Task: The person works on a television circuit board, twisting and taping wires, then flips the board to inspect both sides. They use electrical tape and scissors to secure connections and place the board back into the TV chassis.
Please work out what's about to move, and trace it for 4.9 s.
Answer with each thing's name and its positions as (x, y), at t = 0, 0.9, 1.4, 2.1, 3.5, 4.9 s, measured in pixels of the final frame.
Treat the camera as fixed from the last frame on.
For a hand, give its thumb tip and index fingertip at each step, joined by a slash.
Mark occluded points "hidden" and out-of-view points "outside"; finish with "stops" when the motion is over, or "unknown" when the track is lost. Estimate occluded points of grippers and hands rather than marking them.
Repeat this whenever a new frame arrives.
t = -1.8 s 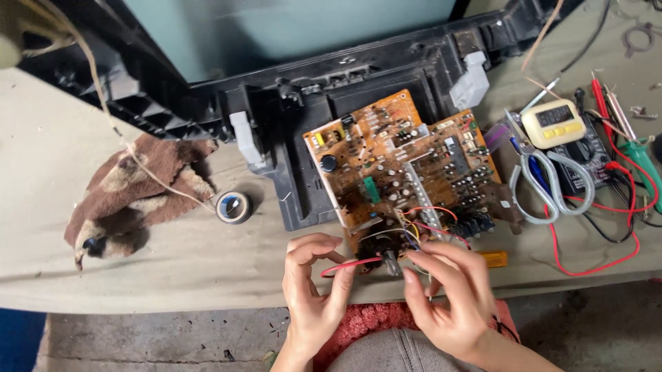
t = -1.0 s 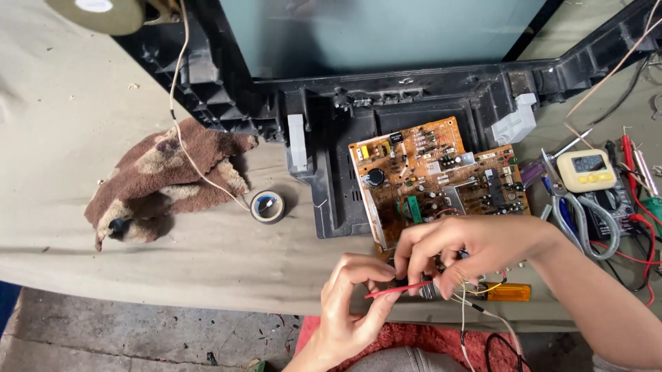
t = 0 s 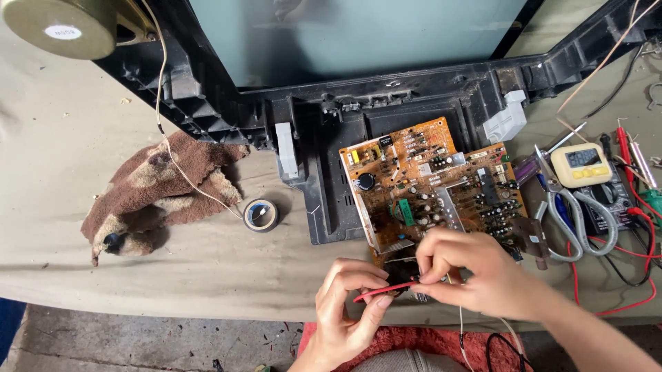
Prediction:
thick red wire: (383, 290) (390, 297) (392, 304) (393, 307) (370, 285) hidden
long white wire with taped joints: (507, 325) (507, 325) (507, 325) (507, 325) (519, 336) hidden
left hand: (384, 295)/(381, 284) (394, 307)/(387, 292) (400, 309)/(394, 301) (400, 309)/(395, 304) (435, 291)/(443, 275) unknown
right hand: (415, 290)/(433, 285) (414, 283)/(427, 285) (403, 282)/(431, 286) (412, 286)/(422, 275) (530, 245)/(562, 207) (567, 220)/(553, 195)

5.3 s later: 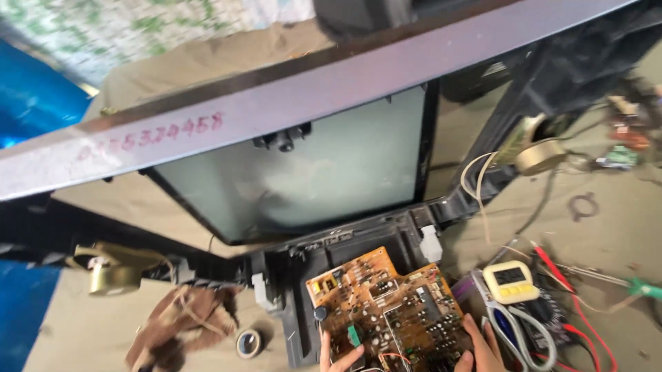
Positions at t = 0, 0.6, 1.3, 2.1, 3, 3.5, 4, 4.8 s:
orange-brown TV circuit board: (389, 322) (393, 319) (381, 337) outside (370, 341) (374, 338) (376, 339) (371, 346)
left hand: (353, 370)/(327, 336) (373, 369)/outside outside outside (288, 366)/(297, 353) outside outside outside
right hand: (467, 341)/(465, 320) (462, 337)/(461, 315) (464, 361)/(460, 340) outside outside/(467, 353) outside/(456, 354) outside/(448, 362) outside

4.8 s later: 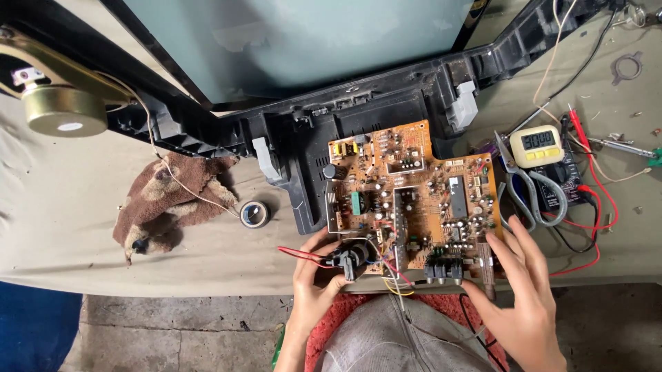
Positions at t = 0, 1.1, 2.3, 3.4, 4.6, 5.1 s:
orange-brown TV circuit board: (410, 203) (351, 231) (401, 202) (405, 245) (401, 238) (405, 241)
thick red wire: (298, 253) hidden (433, 274) (516, 210) (480, 191) (482, 194)
long white wire with taped joints: (416, 331) (367, 364) (624, 294) (347, 117) (346, 107) (369, 91)
left hand: (347, 278)/(337, 244) (326, 340)/(329, 262) (421, 276)/(348, 173) (301, 256)/(308, 227) (332, 167)/(327, 148) (405, 122)/(390, 88)
right hand: (467, 281)/(489, 239) (397, 318)/(391, 294) (433, 271)/(476, 199) (496, 248)/(483, 225) (476, 226)/(471, 216) (471, 225)/(456, 212)

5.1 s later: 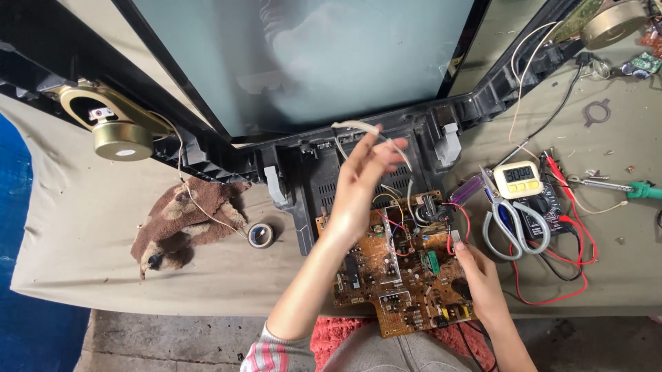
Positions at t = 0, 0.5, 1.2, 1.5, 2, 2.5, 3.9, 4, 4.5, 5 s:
orange-brown TV circuit board: (398, 260) (396, 260) (393, 258) (393, 265) (389, 264) (389, 267) (387, 278) (388, 276) (392, 268) (391, 262)
thick red wire: (465, 217) (466, 215) (477, 225) (476, 225) (471, 219) (470, 220) (475, 236) (474, 232) (480, 221) (479, 225)
long white wire with taped joints: (362, 126) (450, 281) (452, 284) (458, 293) (456, 267) (457, 270) (461, 288) (463, 287) (468, 276) (466, 277)
left hand: (389, 150)/(380, 124) (417, 320)/(436, 317) (417, 311)/(419, 314) (372, 302)/(375, 305) (330, 289)/(325, 274) (332, 296)/(324, 286) (329, 305)/(324, 302) (330, 304)/(325, 300) (326, 292)/(331, 297) (319, 278)/(328, 287)
right hand: (457, 245)/(445, 235) (459, 245)/(452, 260) (441, 278)/(458, 235) (440, 274)/(459, 230) (448, 271)/(451, 250) (455, 283)/(451, 260) (454, 295)/(447, 281) (455, 292)/(449, 278) (455, 271)/(450, 250) (450, 269)/(446, 248)

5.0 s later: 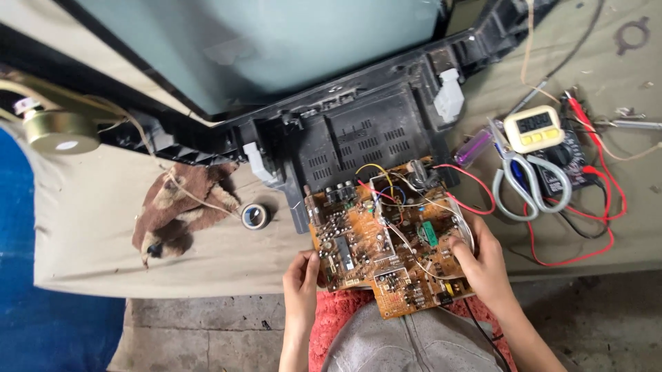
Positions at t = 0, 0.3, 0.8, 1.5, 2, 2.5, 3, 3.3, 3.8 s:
orange-brown TV circuit board: (388, 236) (385, 236) (384, 236) (373, 216) (372, 216) (376, 214) (374, 215) (373, 203) (371, 192)
thick red wire: (484, 188) (480, 185) (479, 185) (465, 166) (467, 173) (471, 169) (470, 169) (463, 146) (456, 126)
long white wire with taped joints: (470, 246) (466, 240) (464, 235) (449, 225) (448, 222) (481, 234) (483, 232) (479, 205) (471, 188)
left hand: (314, 257)/(324, 265) (316, 260)/(320, 256) (345, 297)/(290, 226) (334, 266)/(289, 221) (337, 266)/(291, 221) (334, 268)/(290, 220) (334, 269)/(291, 220) (327, 254)/(290, 221) (335, 245)/(284, 217)
right hand: (452, 239)/(448, 215) (449, 234)/(448, 222) (445, 233)/(446, 214) (417, 233)/(445, 203) (418, 235)/(446, 194) (449, 287)/(452, 198) (440, 281)/(445, 201) (439, 262)/(450, 193) (435, 247)/(447, 188)

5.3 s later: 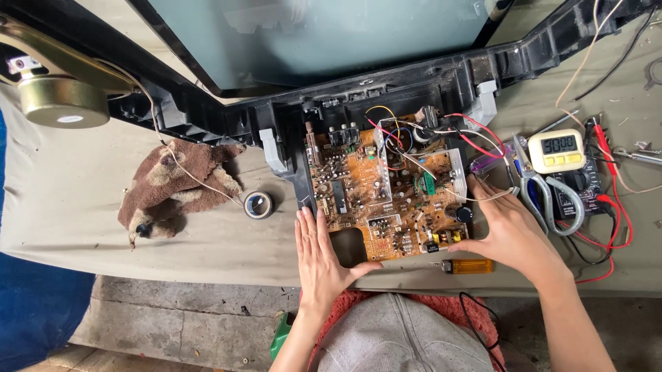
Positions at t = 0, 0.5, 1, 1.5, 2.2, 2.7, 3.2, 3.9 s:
thick red wire: (490, 132) (490, 132) (487, 132) (489, 135) (487, 134) (489, 132) (486, 117) (485, 127)
long white wire with taped joints: (503, 193) (502, 193) (498, 195) (500, 193) (496, 195) (499, 193) (497, 175) (496, 182)
left hand: (381, 267)/(317, 213) (382, 266)/(317, 212) (380, 266)/(307, 215) (323, 222)/(290, 201) (325, 172)/(284, 127) (329, 168)/(292, 129) (327, 155)/(293, 135) (316, 164)/(288, 141)
right hand: (451, 253)/(474, 177) (451, 252)/(472, 177) (442, 255)/(466, 203) (456, 242)/(476, 180) (423, 204)/(445, 138) (412, 196)/(447, 136) (409, 184)/(438, 127) (412, 189)/(446, 129)

